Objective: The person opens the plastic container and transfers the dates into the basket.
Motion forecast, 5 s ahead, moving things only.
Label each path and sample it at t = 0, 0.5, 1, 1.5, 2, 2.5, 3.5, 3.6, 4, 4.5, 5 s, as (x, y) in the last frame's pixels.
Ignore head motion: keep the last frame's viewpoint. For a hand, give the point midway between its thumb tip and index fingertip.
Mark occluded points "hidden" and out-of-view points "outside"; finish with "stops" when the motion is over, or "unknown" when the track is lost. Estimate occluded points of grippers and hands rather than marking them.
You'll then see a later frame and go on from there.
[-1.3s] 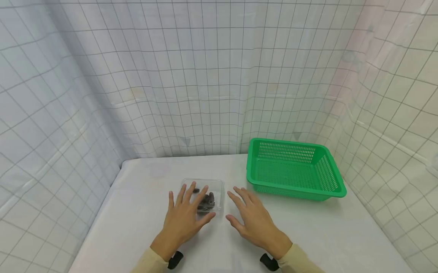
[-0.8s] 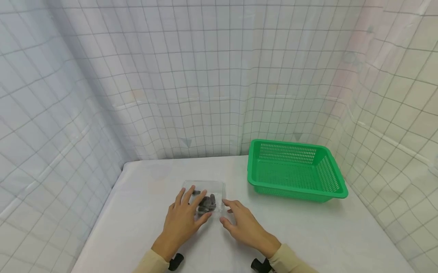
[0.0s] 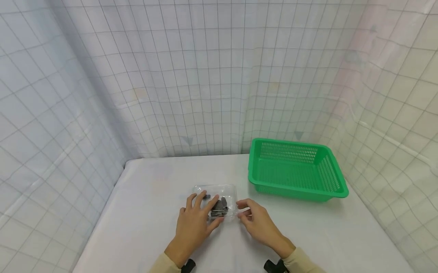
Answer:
clear plastic clamshell container: (215, 203) (215, 204) (214, 204) (214, 203) (213, 203) (214, 203) (215, 203) (215, 203) (217, 201) (220, 200) (223, 197)
left hand: (214, 208) (215, 210) (228, 214) (229, 214) (227, 215) (227, 214) (227, 207) (228, 209) (225, 214) (211, 207) (210, 205)

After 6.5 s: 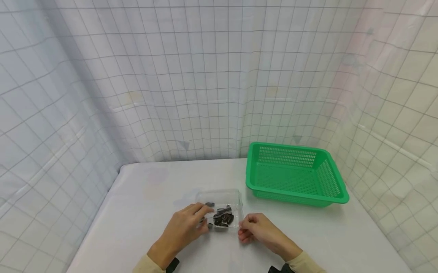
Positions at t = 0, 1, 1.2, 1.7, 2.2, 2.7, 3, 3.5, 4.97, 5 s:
dark brown date: (210, 205) (210, 205) (210, 205) (210, 205) (210, 205) (210, 205) (208, 216) (210, 219) (212, 208) (213, 208)
left hand: (202, 216) (189, 192) (196, 203) (201, 212) (201, 213) stops
right hand: (233, 227) (235, 229) (236, 229) (240, 211) (213, 210) (205, 215) (206, 214) (207, 217) (208, 208) (209, 207)

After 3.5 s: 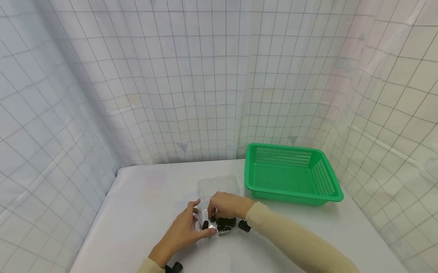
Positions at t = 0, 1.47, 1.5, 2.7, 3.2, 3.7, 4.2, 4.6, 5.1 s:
dark brown date: (214, 218) (214, 208) (215, 208) (249, 173) (262, 166) (264, 164) (256, 172) stops
right hand: (206, 218) (208, 209) (208, 208) (242, 175) (255, 167) (257, 165) (258, 162) (248, 164) (218, 198)

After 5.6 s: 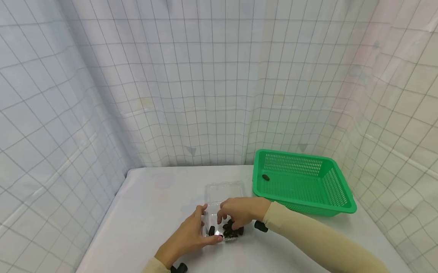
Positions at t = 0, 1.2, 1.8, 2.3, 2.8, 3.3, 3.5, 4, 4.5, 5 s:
dark brown date: (227, 226) (225, 222) (227, 211) (236, 196) (251, 179) (268, 167) (271, 166) (268, 178) stops
right hand: (219, 226) (217, 223) (219, 212) (228, 197) (244, 179) (259, 168) (263, 168) (268, 168) (266, 168) (255, 170)

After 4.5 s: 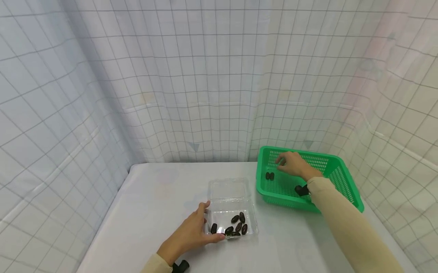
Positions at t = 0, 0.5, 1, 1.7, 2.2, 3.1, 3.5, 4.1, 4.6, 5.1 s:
dark brown date: (229, 230) (229, 230) (229, 230) (229, 230) (229, 230) (229, 230) (229, 230) (228, 230) (227, 226) (225, 220)
right hand: (270, 166) (259, 168) (242, 182) (222, 207) (218, 219) (219, 229) (220, 231) (220, 230) (219, 226) (217, 221)

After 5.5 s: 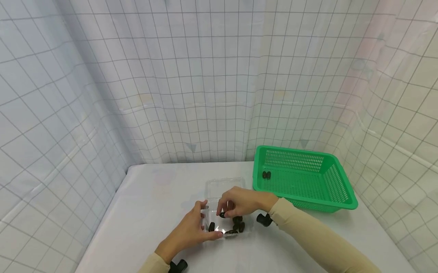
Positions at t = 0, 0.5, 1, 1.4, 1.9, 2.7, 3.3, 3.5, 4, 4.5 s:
dark brown date: (223, 215) (225, 208) (233, 197) (243, 186) (258, 175) (277, 168) (277, 169) (276, 173) stops
right hand: (215, 215) (218, 209) (225, 199) (235, 188) (250, 177) (268, 170) (269, 170) (269, 170) (263, 167) (246, 181)

